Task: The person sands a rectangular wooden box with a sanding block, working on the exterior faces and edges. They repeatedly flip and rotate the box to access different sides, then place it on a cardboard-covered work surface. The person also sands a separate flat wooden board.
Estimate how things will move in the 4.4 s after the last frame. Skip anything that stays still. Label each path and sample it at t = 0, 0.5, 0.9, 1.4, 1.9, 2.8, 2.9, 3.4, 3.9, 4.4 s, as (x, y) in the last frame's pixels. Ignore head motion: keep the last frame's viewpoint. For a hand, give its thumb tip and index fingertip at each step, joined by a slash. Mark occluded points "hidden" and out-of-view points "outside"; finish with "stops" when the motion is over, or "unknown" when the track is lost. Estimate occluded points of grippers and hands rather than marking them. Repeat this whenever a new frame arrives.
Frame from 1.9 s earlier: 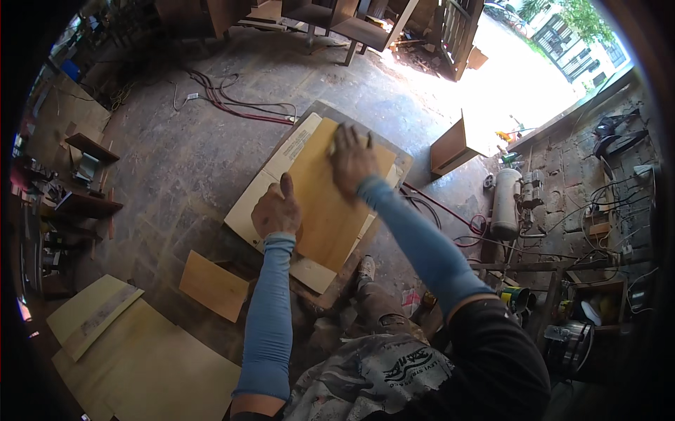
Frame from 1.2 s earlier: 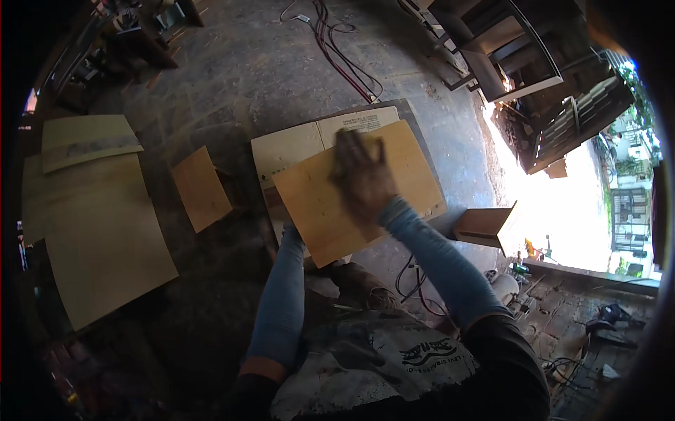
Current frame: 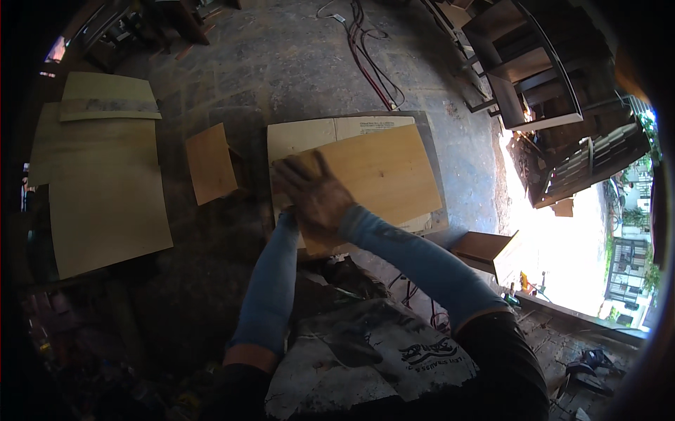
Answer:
wooden drawer with yellowish front: (364, 185) (352, 180) (346, 181) (334, 175) (347, 176) (353, 178) (348, 173) (355, 172) (318, 198) (302, 212)
dark folded sandpaper pad: (292, 174) (321, 205) (339, 217) (404, 209) (380, 172) (371, 217) (342, 224) (300, 274) (393, 229) (333, 202)
left hand: (292, 176)/(307, 175) (282, 168)/(295, 167) (278, 166)/(290, 165) (268, 167)/(279, 165) (300, 126)/(294, 118) (348, 138)/(332, 129) (343, 135)/(326, 128) (370, 123)/(351, 120) (335, 127)/(318, 131) (313, 154)/(302, 160)
right hand: (293, 205)/(283, 171) (342, 213)/(340, 177) (332, 250)/(325, 215) (397, 230)/(396, 203) (384, 191)/(383, 168) (409, 200)/(427, 202) (403, 203)/(424, 206) (323, 280)/(329, 268) (396, 248)/(411, 228) (321, 228)/(339, 188)

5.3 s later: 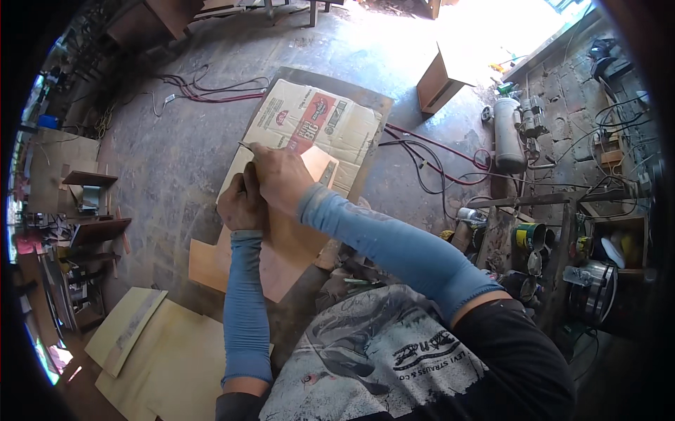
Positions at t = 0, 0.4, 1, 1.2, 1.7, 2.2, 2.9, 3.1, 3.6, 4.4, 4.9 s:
wooden drawer with yellowish front: (291, 226) (313, 159) (283, 120) (271, 113) (258, 112) (269, 107) (292, 91) (282, 92) (283, 100) (278, 108) (253, 145)
dark folded sandpaper pad: (249, 148) (418, 195) (297, 111) (305, 129) (241, 92) (244, 79) (332, 40) (321, 128) (296, 58) (293, 67) (254, 108)
left hand: (252, 165)/(253, 181) (288, 122)/(278, 129) (249, 121)/(229, 115) (251, 126)/(233, 124) (244, 133)/(227, 132) (252, 124)/(234, 119) (251, 97)/(234, 118) (248, 85)/(230, 104) (247, 95)/(233, 113) (237, 95)/(224, 112) (202, 117)/(199, 138)
right hand: (275, 180)/(257, 146) (425, 203)/(415, 187) (320, 125)/(310, 108) (302, 127)/(288, 113) (244, 103)/(235, 95) (254, 99)/(247, 93) (354, 55)/(339, 41) (352, 124)/(330, 123) (317, 79)/(300, 69) (322, 105)/(300, 101) (277, 108)/(260, 92)

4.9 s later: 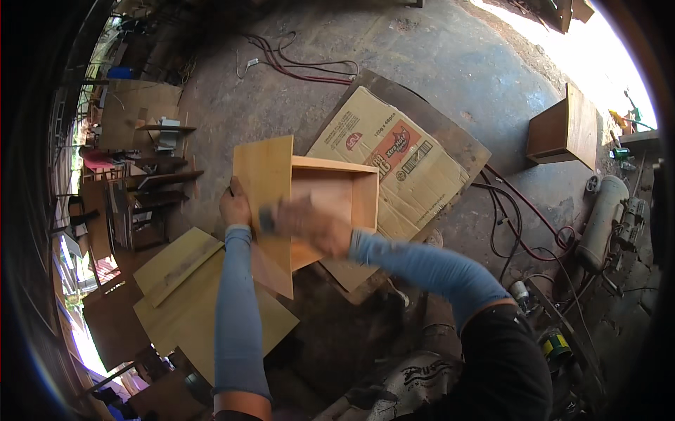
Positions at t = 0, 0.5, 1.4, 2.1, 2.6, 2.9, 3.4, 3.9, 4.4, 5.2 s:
wooden drawer with yellowish front: (293, 208) (285, 213) (300, 213) (246, 348) (280, 347) (293, 327) (310, 306) (302, 314) stops
dark folded sandpaper pad: (270, 219) (298, 200) (324, 348) (492, 287) (465, 282) (471, 330) (477, 343) (450, 275) (526, 178) hidden
left hand: (235, 175)/(238, 186) (242, 184)/(241, 194) (263, 177)/(256, 186) (226, 359)/(233, 342) (282, 355)/(284, 350) (306, 337)/(310, 331) (317, 314)/(324, 312) (440, 276)/(445, 267) (542, 199)/(533, 173) (413, 283)/(398, 285)
right hand: (303, 213)/(279, 196) (293, 188)/(288, 160) (339, 357)/(331, 337) (485, 289)/(489, 280) (457, 286)/(470, 273) (464, 334)/(475, 321) (476, 349)/(481, 335) (451, 295)/(458, 273) (534, 177)/(531, 175) (576, 139)/(574, 146)

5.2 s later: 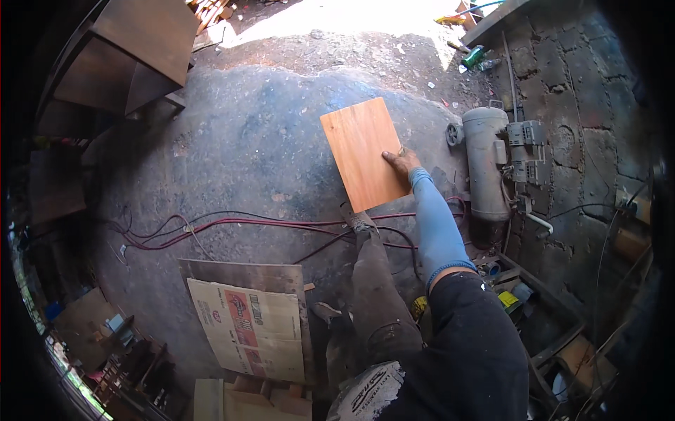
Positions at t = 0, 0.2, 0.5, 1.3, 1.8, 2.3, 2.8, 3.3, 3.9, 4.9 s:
wooden drawer with orange-brown front: (365, 155) (342, 164) (308, 197) (229, 396) (236, 392) (232, 393) (236, 400) outside outside (231, 401)
dark folded sandpaper pad: hidden hidden hidden hidden (240, 418) outside outside outside outside (237, 415)
left hand: (309, 392)/(307, 391) (322, 397)/(320, 395) (329, 400)/(331, 396) (234, 419)/(229, 412) (228, 418)/(224, 411) (213, 408)/(213, 403) (213, 410)/(216, 405) outside outside (216, 412)/(217, 406)
right hand: (389, 153)/(394, 154) (354, 166)/(358, 165) (323, 191)/(323, 188) (243, 412)/(239, 402) (249, 417)/(233, 419) (261, 420)/(245, 420) outside outside outside (243, 416)/(229, 415)

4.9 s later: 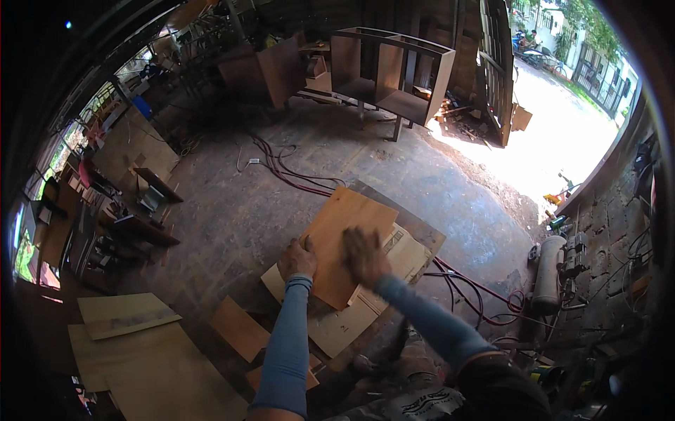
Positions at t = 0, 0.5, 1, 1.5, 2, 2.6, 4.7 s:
wooden drawer with orange-brown front: (343, 244) (336, 249) (343, 248) (341, 254) (340, 255) (338, 247) (317, 293)
dark folded sandpaper pad: (353, 244) (321, 286) (375, 205) (332, 209) (315, 234) (311, 258) (285, 259)
left hand: (307, 237)/(297, 247) (294, 246)/(291, 255) (302, 238)/(300, 248) (298, 243)/(295, 259) (297, 246)/(295, 263) (297, 245)/(293, 259) (267, 267)/(270, 277)
right hand: (345, 259)/(344, 237) (328, 299)/(320, 275) (366, 229)/(368, 203) (326, 229)/(324, 205) (317, 244)/(312, 222) (314, 264)/(306, 243) (293, 277)/(286, 261)

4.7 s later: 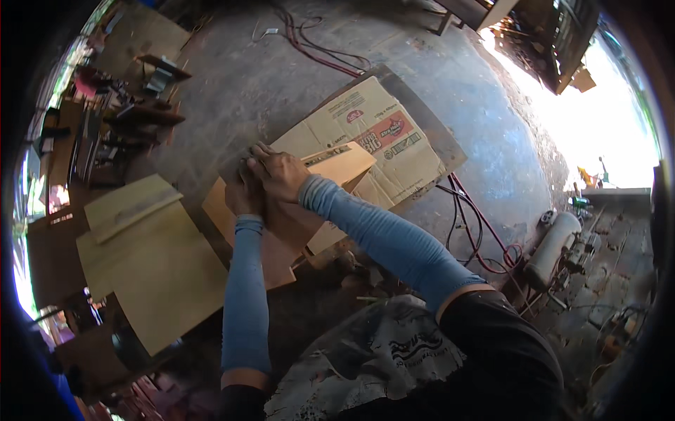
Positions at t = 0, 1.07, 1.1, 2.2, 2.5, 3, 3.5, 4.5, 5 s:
wooden drawer with orange-brown front: (301, 195) (308, 197) (306, 196) (324, 154) (325, 149) stops
dark folded sandpaper pad: (258, 159) (335, 221) (344, 233) (343, 172) (357, 157) (397, 109) (331, 250) (372, 128) (331, 252)
left hand: (244, 162)/(252, 170) (248, 154)/(251, 168) (248, 153)/(252, 166) (312, 114)/(292, 97) (317, 113)/(297, 95) (354, 127)/(343, 100) (354, 114)/(345, 89) (344, 117)/(338, 92) (348, 116)/(335, 92)
right hand: (265, 182)/(262, 159) (336, 233)/(327, 212) (348, 225)/(337, 210) (339, 160)/(347, 146) (357, 143)/(355, 138) (396, 120)/(386, 118) (326, 261)/(331, 245) (365, 128)/(357, 127) (326, 252)/(321, 243)

